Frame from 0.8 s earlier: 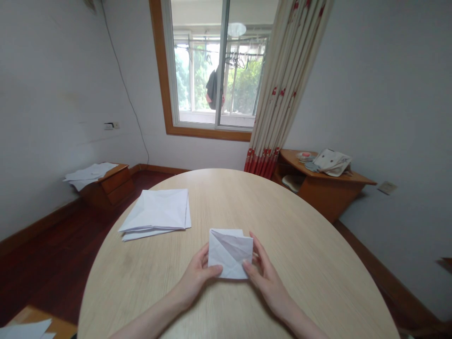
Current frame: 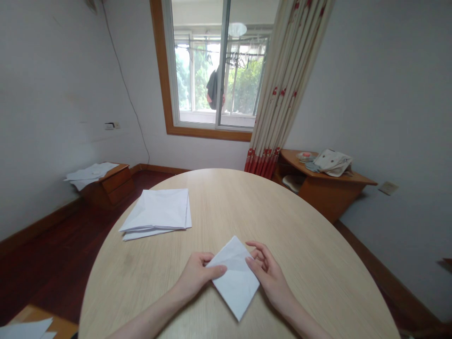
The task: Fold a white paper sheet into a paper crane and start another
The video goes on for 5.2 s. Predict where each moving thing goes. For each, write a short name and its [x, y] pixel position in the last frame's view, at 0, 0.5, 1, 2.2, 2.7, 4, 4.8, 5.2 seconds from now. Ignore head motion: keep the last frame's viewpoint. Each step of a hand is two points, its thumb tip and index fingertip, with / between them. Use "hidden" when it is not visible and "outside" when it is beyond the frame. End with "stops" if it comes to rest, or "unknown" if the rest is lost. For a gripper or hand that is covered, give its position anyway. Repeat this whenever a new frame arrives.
folded white origami paper: [236, 277] [239, 285] [237, 278] [240, 291] [236, 287] stops
left hand: [228, 268]/[224, 273] [234, 285]/[231, 281] [233, 278]/[232, 274] [231, 266]/[224, 276] [222, 264]/[217, 276] [229, 315]/[233, 275] stops
right hand: [247, 256]/[245, 246] [247, 260]/[246, 250] [249, 255]/[249, 270] [241, 253]/[247, 274] [242, 255]/[242, 262] [239, 264]/[231, 267] [241, 327]/[230, 266] [241, 323]/[230, 266]

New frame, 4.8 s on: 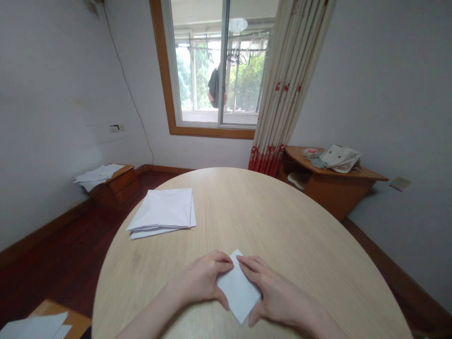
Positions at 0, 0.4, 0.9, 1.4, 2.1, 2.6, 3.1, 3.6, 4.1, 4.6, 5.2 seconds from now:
folded white origami paper: [239, 287] [238, 287] [239, 286] [238, 285] [239, 289] [242, 319] [242, 314] [241, 309] [239, 307] [238, 306] [236, 291]
left hand: [234, 312]/[237, 274] [234, 311]/[237, 273] [233, 313]/[237, 273] [237, 315]/[238, 272] [226, 268]/[235, 264] [223, 298]/[231, 293] [225, 294]/[224, 286] [219, 293]/[220, 283] [211, 293]/[220, 286] [211, 290]/[218, 289] [243, 337]/[252, 330]
right hand: [246, 323]/[234, 264] [246, 319]/[234, 264] [249, 314]/[235, 263] [245, 303]/[235, 266] [246, 273]/[233, 268] [246, 291]/[239, 299] [243, 290]/[239, 276] [245, 290]/[245, 278] [255, 292]/[249, 279] [258, 296]/[245, 285] [257, 296]/[246, 289]

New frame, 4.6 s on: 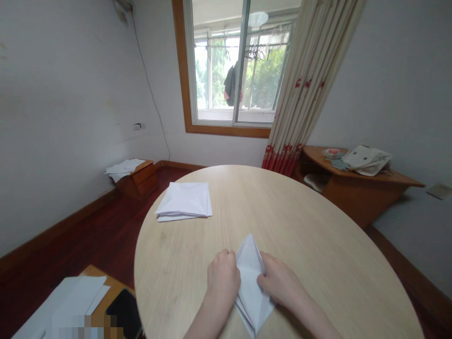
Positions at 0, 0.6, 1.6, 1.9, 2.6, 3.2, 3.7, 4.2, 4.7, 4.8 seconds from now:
folded white origami paper: [251, 282] [250, 269] [247, 292] [250, 291] [250, 289] [246, 289] [248, 288] [249, 287] [246, 270] [246, 263]
left hand: [228, 266]/[234, 267] [256, 300]/[264, 296] [246, 324]/[257, 324] [237, 317]/[245, 327] [234, 314]/[240, 319] [232, 308]/[231, 312] [226, 305]/[231, 306] [222, 306]/[235, 304] [236, 285]/[239, 288] [240, 279]/[240, 281]
right hand: [269, 277]/[257, 268] [268, 277]/[258, 271] [267, 299]/[259, 305] [275, 329]/[254, 317] [269, 310]/[256, 315] [250, 295]/[253, 305] [252, 294]/[250, 295] [256, 292]/[255, 291] [252, 268]/[250, 269] [252, 262]/[249, 263]

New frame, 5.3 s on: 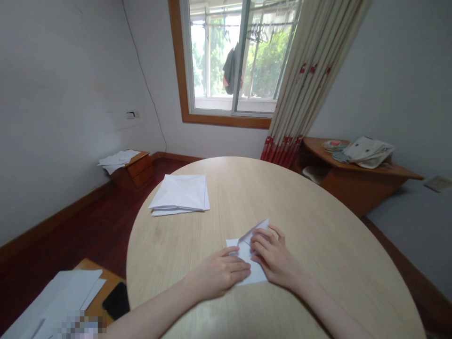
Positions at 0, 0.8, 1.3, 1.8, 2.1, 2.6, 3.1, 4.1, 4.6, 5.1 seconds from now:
folded white origami paper: [247, 254] [250, 254] [249, 257] [244, 256] [250, 264] [249, 276] [259, 271] [243, 251] [248, 245] [247, 244]
left hand: [240, 277]/[252, 276] [242, 278]/[254, 273] [248, 286]/[254, 279] [253, 300]/[257, 293] [242, 282]/[253, 278] [231, 259]/[235, 252] [246, 280]/[236, 268] [243, 267]/[233, 257] [238, 251]/[233, 247] [229, 246]/[225, 242]
right hand: [253, 253]/[253, 254] [258, 240]/[270, 217] [259, 237]/[259, 235] [253, 247]/[243, 239] [251, 253]/[240, 243] [247, 257]/[236, 252] [264, 242]/[253, 245] [248, 252]/[252, 255] [250, 249]/[257, 248] [259, 245]/[264, 246]

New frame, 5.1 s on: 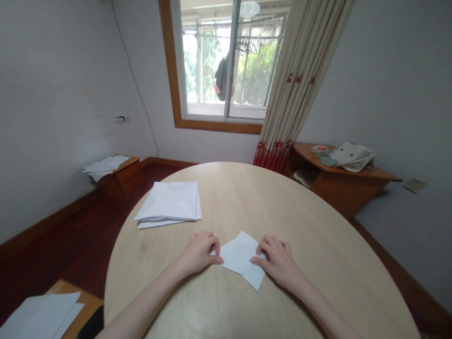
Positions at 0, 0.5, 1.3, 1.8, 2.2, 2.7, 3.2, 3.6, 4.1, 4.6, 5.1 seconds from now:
left hand: [222, 260]/[218, 256] [216, 259]/[213, 253] [218, 253]/[221, 245] [228, 255]/[234, 244] [228, 255]/[235, 245] [240, 283]/[237, 266] [237, 264]/[235, 267] [235, 261]/[234, 263] [235, 262]/[230, 258] [231, 266]/[226, 255] [231, 263]/[235, 266]
right hand: [253, 258]/[259, 258] [263, 253]/[268, 253] [268, 251]/[265, 249] [259, 257]/[241, 243] [256, 257]/[240, 243] [246, 266]/[241, 260] [247, 262]/[248, 267] [246, 259]/[246, 263] [247, 260]/[249, 262] [257, 263]/[254, 260] [256, 263]/[243, 253]

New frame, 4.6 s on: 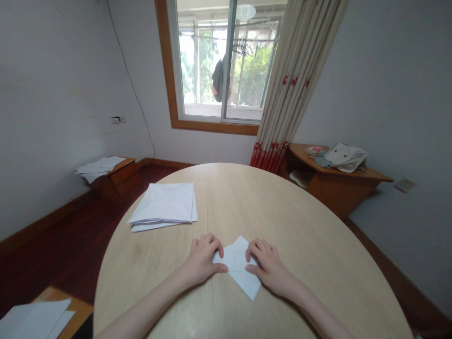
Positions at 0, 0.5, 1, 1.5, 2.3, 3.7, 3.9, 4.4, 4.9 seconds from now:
left hand: [226, 268]/[221, 257] [225, 265]/[230, 268] [221, 282]/[244, 285] [218, 269]/[234, 270] [235, 280]/[227, 255] [234, 274]/[232, 271] [232, 267]/[230, 272] [228, 264]/[227, 270] [225, 261]/[229, 263]
right hand: [252, 264]/[249, 262] [251, 265]/[238, 255] [246, 265]/[230, 254] [244, 272]/[234, 253] [245, 278]/[234, 273] [240, 270]/[229, 258] [240, 267]/[231, 260] [240, 264]/[238, 269] [238, 263]/[238, 269]

